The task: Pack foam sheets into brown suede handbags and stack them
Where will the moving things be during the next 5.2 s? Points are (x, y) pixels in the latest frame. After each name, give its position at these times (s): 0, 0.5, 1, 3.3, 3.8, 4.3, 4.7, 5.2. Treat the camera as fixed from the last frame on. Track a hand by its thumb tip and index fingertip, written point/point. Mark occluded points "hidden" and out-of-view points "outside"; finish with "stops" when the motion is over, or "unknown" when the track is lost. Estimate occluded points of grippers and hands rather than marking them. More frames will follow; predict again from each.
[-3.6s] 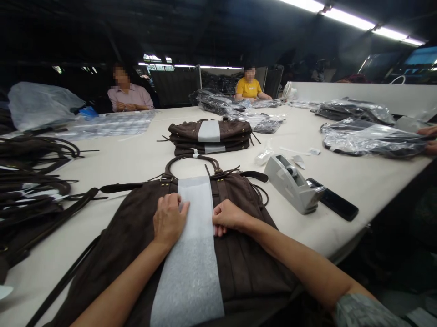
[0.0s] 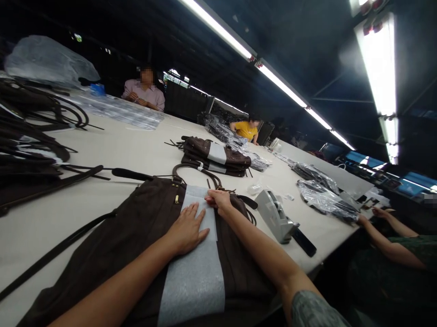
white foam sheet: (195, 256) (196, 258) (196, 259) hidden hidden (191, 244) (193, 257) (197, 257)
clear tape strip: hidden hidden hidden (286, 212) (298, 218) (293, 237) (212, 198) (195, 199)
right hand: (207, 192)/(207, 191) (208, 192)/(208, 192) (205, 195)/(204, 195) (288, 212)/(288, 218) (303, 220)/(305, 227) (295, 233)/(295, 239) (213, 193)/(218, 199) (196, 195)/(197, 198)

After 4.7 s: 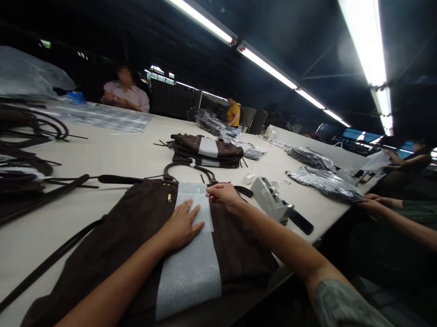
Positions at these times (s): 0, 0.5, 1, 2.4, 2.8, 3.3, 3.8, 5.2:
white foam sheet: (191, 250) (195, 250) (192, 248) (195, 221) (195, 235) (193, 225) (192, 226) (197, 252)
clear tape strip: (203, 192) (188, 195) (188, 195) (190, 193) (198, 191) (198, 191) (198, 191) hidden
clear tape strip: hidden hidden hidden hidden hidden (280, 195) (293, 200) (183, 197)
left hand: (203, 223)/(199, 207) (204, 223)/(199, 205) (203, 223)/(199, 206) (200, 227)/(200, 209) (200, 221)/(199, 215) (200, 220)/(196, 211) (198, 220)/(195, 211) (197, 228)/(198, 217)
right hand: (202, 187)/(208, 192) (188, 191)/(190, 194) (189, 194)/(190, 196) (190, 209)/(189, 195) (278, 181)/(275, 181) (279, 196)/(282, 200) (298, 202)/(295, 207) (182, 194)/(187, 190)

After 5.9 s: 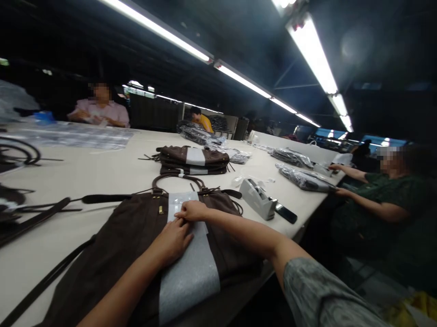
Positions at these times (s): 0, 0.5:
white foam sheet: (190, 254) (181, 249)
clear tape strip: (176, 212) (178, 203)
right hand: (175, 219)/(183, 216) (232, 198)/(237, 211)

